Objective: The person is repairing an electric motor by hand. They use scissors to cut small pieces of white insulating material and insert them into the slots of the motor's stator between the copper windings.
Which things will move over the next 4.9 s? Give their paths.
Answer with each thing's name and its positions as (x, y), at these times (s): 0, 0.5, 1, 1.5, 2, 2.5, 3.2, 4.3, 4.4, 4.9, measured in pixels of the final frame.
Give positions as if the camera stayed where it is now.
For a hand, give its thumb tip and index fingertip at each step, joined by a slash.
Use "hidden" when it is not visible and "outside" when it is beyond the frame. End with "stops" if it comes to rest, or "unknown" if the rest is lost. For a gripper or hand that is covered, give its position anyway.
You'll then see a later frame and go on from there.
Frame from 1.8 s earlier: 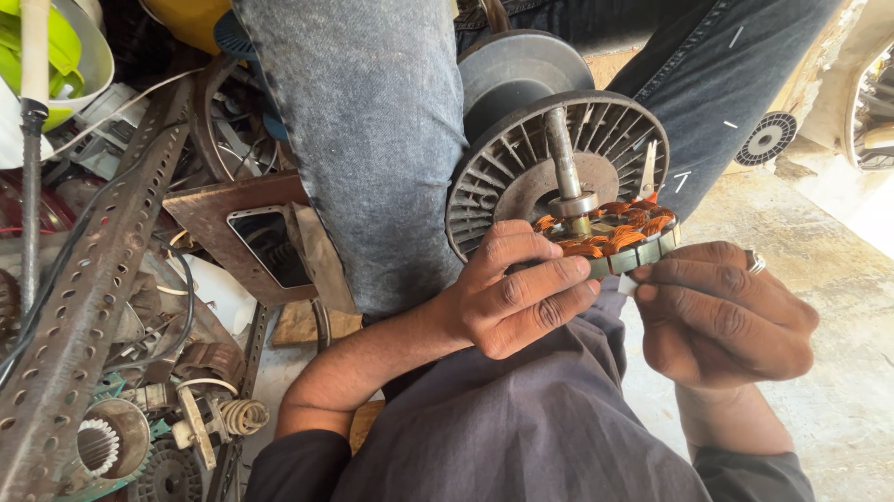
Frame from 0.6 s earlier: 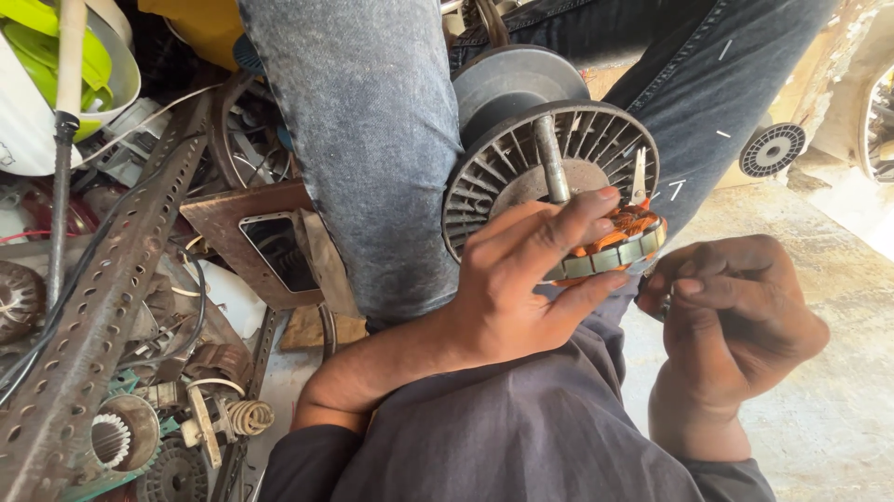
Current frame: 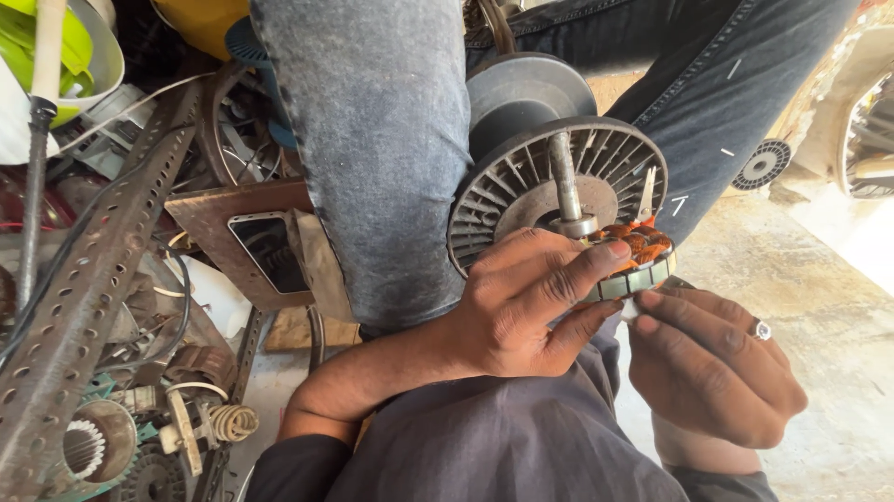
motor stator with copper windings and shaft: (601, 258) (588, 252) (584, 250) (585, 249) (579, 257) (545, 331) (648, 344) (681, 311) (698, 320) (699, 345)
small white insulation piece: (630, 308) (611, 304) (606, 302) (603, 297) (703, 263) (683, 293) (658, 331) (699, 341) (712, 329) hidden
left hand: (617, 308)/(624, 234) (601, 292)/(608, 228) (598, 288)/(609, 229) (588, 289)/(599, 236) (568, 336)/(558, 333) (573, 382)/(542, 349) (630, 347)/(645, 340) (667, 342)/(660, 337) (698, 347)/(680, 330) (694, 348)/(712, 335)
right hand: (642, 287)/(651, 307) (623, 284)/(630, 299) (618, 284)/(626, 295) (617, 278)/(621, 289) (690, 271)/(707, 269) (576, 378)/(580, 377) (665, 325)/(685, 337) (702, 332)/(729, 348) (717, 319)/(741, 333) (672, 252)/(674, 241)

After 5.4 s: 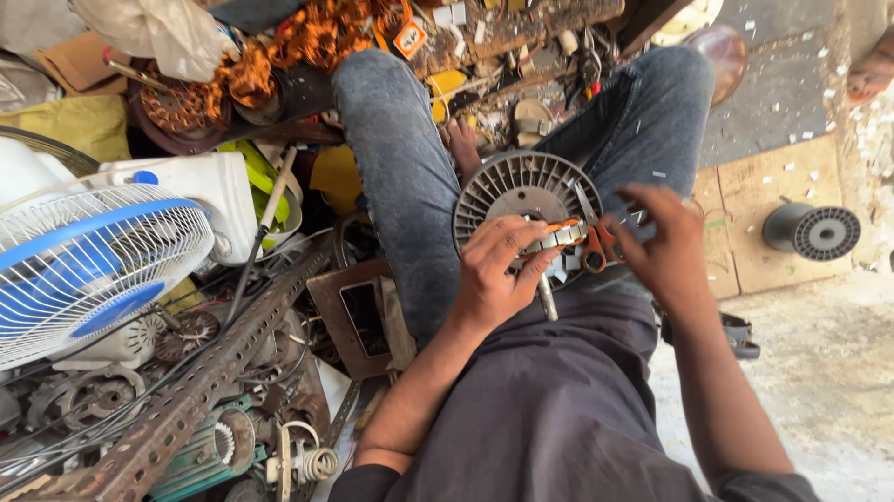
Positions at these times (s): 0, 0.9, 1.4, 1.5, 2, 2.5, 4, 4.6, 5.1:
thin metal tool: hidden hidden (594, 269) (593, 272) (579, 275) (596, 283) (543, 261) (554, 258) hidden
left hand: (557, 250)/(543, 229) (541, 250)/(514, 249) (554, 267)/(528, 268) (555, 268)/(530, 268) (555, 264)/(531, 267) (556, 259)/(529, 260) (548, 255)/(527, 246) (544, 250)/(525, 249) (544, 258)/(537, 258)
right hand: (604, 219)/(618, 188) (623, 107)/(633, 100) (616, 273)/(641, 268) (613, 274)/(636, 273) (583, 279)/(602, 286) (608, 298)/(633, 298) (543, 258)/(565, 269) (562, 256)/(588, 267) unknown

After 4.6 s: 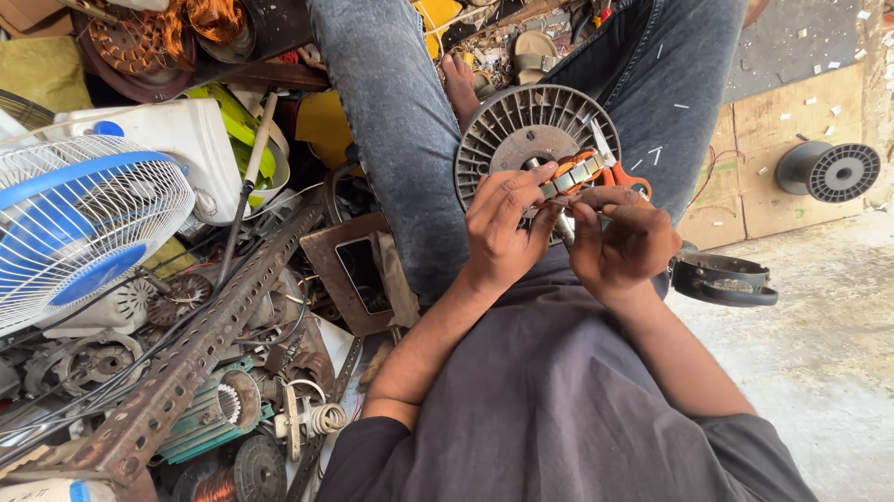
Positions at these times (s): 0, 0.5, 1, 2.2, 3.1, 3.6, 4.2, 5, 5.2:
motor stator with copper windings and shaft: (563, 179) (562, 190) (558, 168) (541, 173) stops
small white insulation piece: hidden hidden hidden (619, 181) (561, 190) (559, 187) (552, 183) (544, 191) (546, 181)
left hand: (561, 196)/(540, 195) (560, 205)/(553, 205) (554, 197)/(548, 185) (537, 182)/(524, 146) (536, 195)/(533, 160) (534, 191)/(535, 157) (540, 187)/(539, 161) stops

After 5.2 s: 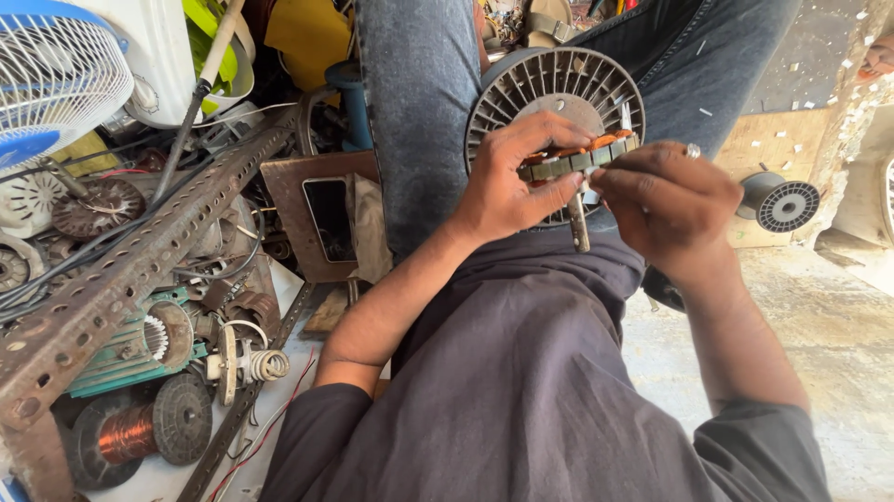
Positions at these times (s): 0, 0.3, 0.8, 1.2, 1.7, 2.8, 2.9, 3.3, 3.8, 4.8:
motor stator with copper windings and shaft: (578, 158) (574, 161) (569, 147) (565, 138) (578, 132) (547, 183) (553, 182) (564, 177) (574, 175) (571, 161)
orange-handled scissors: (627, 120) (627, 120) (627, 120) (627, 120) (627, 120) (627, 120) (627, 120) (627, 120) (646, 161) (660, 160)
left hand: (577, 177)/(583, 147) (573, 188)/(582, 150) (582, 188)/(572, 152) (582, 179)/(577, 150) (572, 169)/(569, 131) (503, 220)/(499, 196) (516, 220)/(514, 198) (565, 219)/(556, 179) (586, 191)/(588, 167) (589, 179)/(589, 148)
right hand: (597, 174)/(598, 172) (592, 180)/(615, 163) (596, 179)/(615, 172) (597, 170)/(653, 163) (622, 178)/(671, 143) (606, 221)/(560, 195) (612, 228)/(559, 200) (649, 215)/(647, 181) (648, 209)/(656, 164) (584, 237)/(600, 201)

